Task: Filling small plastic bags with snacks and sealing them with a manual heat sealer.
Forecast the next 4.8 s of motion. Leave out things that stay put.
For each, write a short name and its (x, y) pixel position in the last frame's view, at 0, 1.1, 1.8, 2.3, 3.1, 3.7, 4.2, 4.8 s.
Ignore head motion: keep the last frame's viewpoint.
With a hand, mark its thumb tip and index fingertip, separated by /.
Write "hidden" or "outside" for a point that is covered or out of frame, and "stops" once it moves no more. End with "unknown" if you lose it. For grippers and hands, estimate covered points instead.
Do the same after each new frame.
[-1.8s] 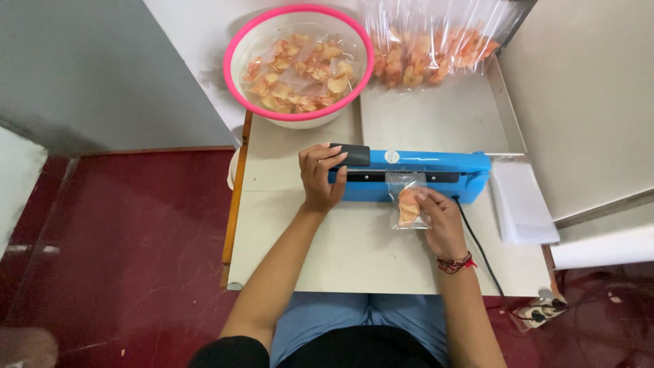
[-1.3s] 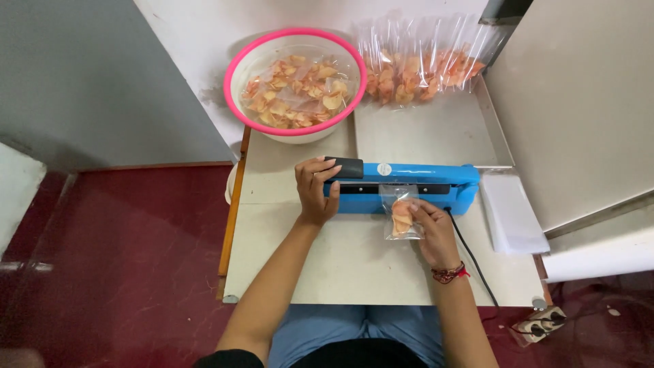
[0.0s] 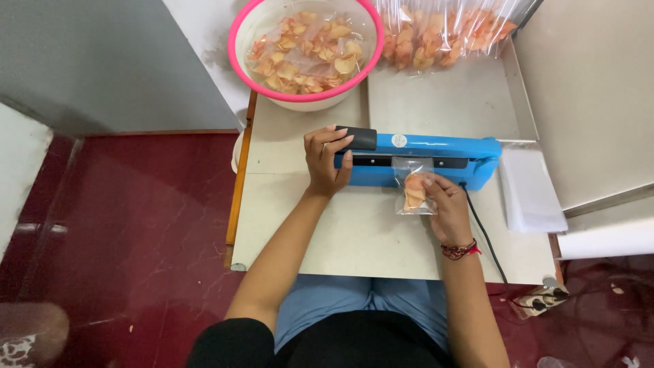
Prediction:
small clear bag of chips: (414, 188) (414, 189) (414, 189) (413, 189) (411, 191) (401, 193) stops
left hand: (350, 151)/(352, 141) (351, 150)/(352, 141) (352, 150)/(352, 141) (352, 151)/(352, 140) (356, 153)/(355, 135) (363, 158)/(363, 129) (399, 190)/(402, 173) (406, 188)/(409, 184)
right hand: (425, 179)/(422, 171) (425, 179)/(420, 171) (424, 179)/(419, 172) (424, 180)/(420, 173) (418, 182)/(417, 175) (403, 193)/(402, 179) (397, 202)/(400, 193) (394, 202)/(396, 197)

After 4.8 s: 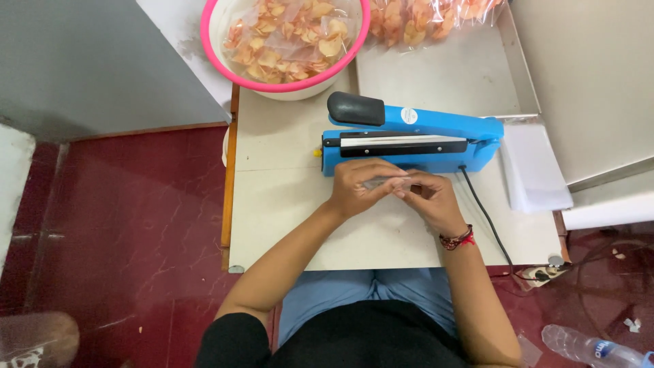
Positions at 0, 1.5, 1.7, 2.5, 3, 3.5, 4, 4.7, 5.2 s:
small clear bag of chips: (395, 185) (393, 185) (391, 183) (395, 182) (397, 192) (399, 192) (408, 193) (404, 197) (401, 195)
right hand: (392, 192)/(394, 187) (393, 191)/(393, 187) (395, 190)/(397, 184) (398, 188)/(400, 172) (412, 177)/(413, 174) (417, 173)/(418, 173) (427, 169)/(427, 169) (412, 178)/(417, 175) (417, 178)/(418, 177)

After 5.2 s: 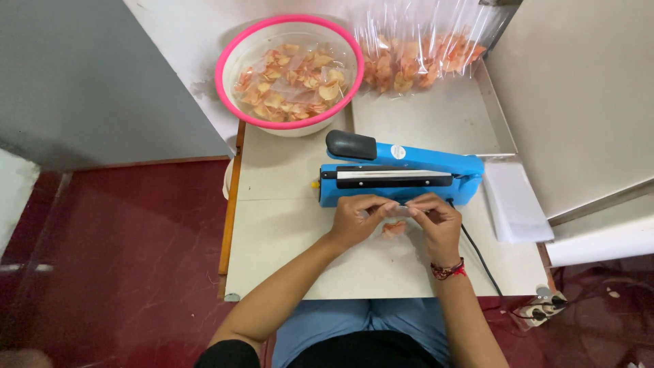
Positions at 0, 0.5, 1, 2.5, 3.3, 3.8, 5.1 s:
small clear bag of chips: (394, 223) (397, 227) (397, 228) (394, 235) (392, 231) (398, 228) (414, 216)
left hand: (394, 203)/(397, 204) (399, 210)/(400, 208) (399, 211)/(398, 207) (400, 216)/(399, 213) (401, 211)/(400, 207) (397, 205)/(403, 204) (407, 229)/(405, 214)
right hand: (409, 208)/(410, 206) (405, 210)/(414, 210) (407, 208)/(419, 209) (405, 212)/(414, 211) (403, 209)/(406, 208) (411, 207)/(416, 207) (460, 195)/(436, 199)

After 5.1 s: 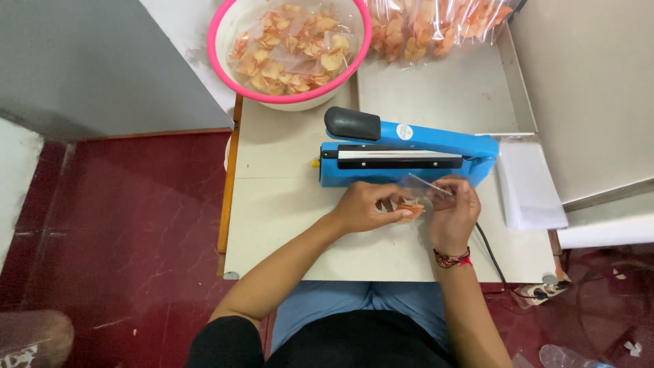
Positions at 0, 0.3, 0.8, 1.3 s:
small clear bag of chips: (417, 201) (395, 208) (257, 51) (272, 59)
left hand: (409, 216)/(407, 199) (387, 221)/(389, 198) (247, 56)/(247, 54) (267, 65)/(267, 32)
right hand: (467, 180)/(441, 183) (438, 181)/(426, 190) (385, 204)/(387, 205) (387, 203)/(387, 204)

